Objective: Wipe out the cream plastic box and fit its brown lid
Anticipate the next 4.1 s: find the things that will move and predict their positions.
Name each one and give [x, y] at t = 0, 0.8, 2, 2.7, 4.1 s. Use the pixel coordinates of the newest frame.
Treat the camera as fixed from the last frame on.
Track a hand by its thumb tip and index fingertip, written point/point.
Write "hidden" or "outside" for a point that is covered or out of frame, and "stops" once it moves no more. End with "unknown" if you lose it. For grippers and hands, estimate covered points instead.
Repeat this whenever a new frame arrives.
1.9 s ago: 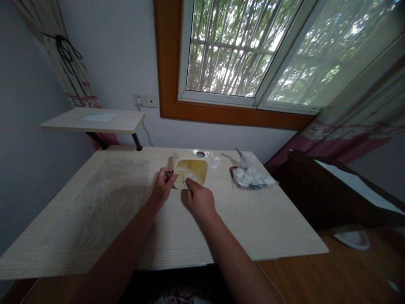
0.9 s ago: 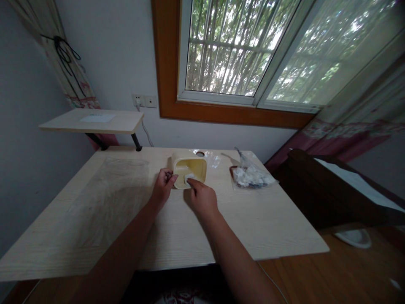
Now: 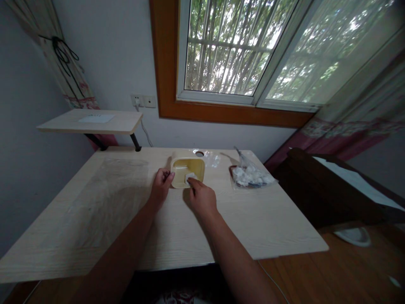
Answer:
white tissue wad: [190, 177] [191, 176] [189, 176] [188, 176] [178, 180]
right hand: [192, 190]/[188, 179] [192, 190]/[188, 180] [192, 189]/[187, 179] [191, 190]/[186, 179] [185, 197]/[176, 184]

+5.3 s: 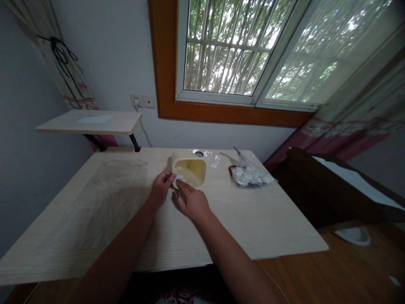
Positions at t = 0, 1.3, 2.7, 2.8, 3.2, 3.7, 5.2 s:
white tissue wad: [179, 179] [190, 177] [178, 181] [178, 179] [188, 175] stops
right hand: [178, 195]/[176, 181] [190, 184]/[188, 182] [177, 193]/[176, 180] [177, 194]/[175, 180] [186, 191]/[186, 179] [183, 193]/[183, 179] [182, 194]/[180, 179]

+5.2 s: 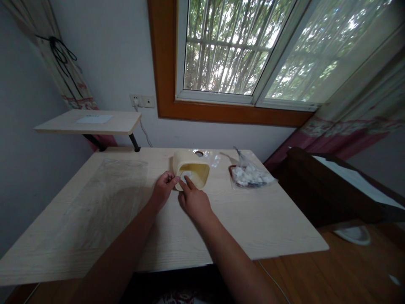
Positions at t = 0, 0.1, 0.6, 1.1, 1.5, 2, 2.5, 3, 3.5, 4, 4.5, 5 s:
right hand: [182, 194]/[180, 179] [183, 194]/[180, 179] [188, 193]/[187, 178] [181, 194]/[178, 179] [189, 193]/[190, 177] [183, 193]/[182, 177] [188, 192]/[188, 179] [184, 193]/[181, 180] [187, 192]/[183, 182] [189, 193]/[190, 181] [183, 195]/[182, 179] [188, 193]/[186, 179]

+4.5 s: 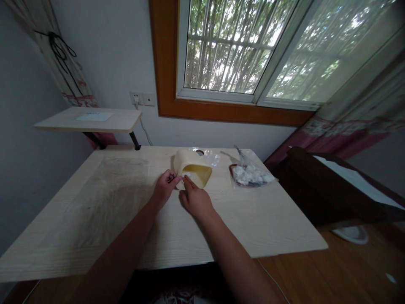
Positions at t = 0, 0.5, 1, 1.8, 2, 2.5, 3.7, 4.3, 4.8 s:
cream plastic box: [192, 169] [191, 168] [190, 167] [180, 163] stops
white tissue wad: [186, 175] [191, 175] [187, 178] [178, 178] [175, 178] [180, 176] [175, 175] stops
left hand: [180, 177]/[176, 179] [179, 176]/[175, 179] [174, 172]/[168, 168] [176, 177]/[173, 180] [171, 174]/[168, 177] [166, 170]/[164, 173] [163, 168]/[162, 170] stops
right hand: [184, 193]/[183, 178] [189, 192]/[187, 178] [183, 189]/[185, 178] [175, 194]/[174, 180] [178, 194]/[175, 179] [181, 193]/[180, 177] [177, 196]/[175, 179] stops

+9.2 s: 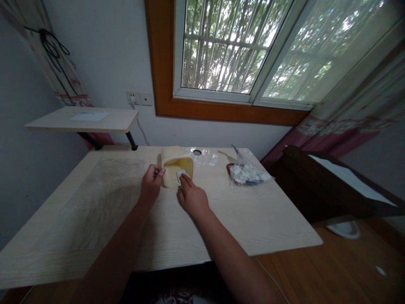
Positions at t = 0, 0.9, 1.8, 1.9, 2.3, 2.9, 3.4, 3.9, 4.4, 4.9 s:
white tissue wad: [181, 174] [173, 180] [174, 175] [174, 175] [184, 173] [182, 174] [178, 176] [182, 175] [180, 176] [178, 177]
left hand: [164, 170]/[161, 172] [162, 167]/[159, 171] [169, 170]/[167, 175] stops

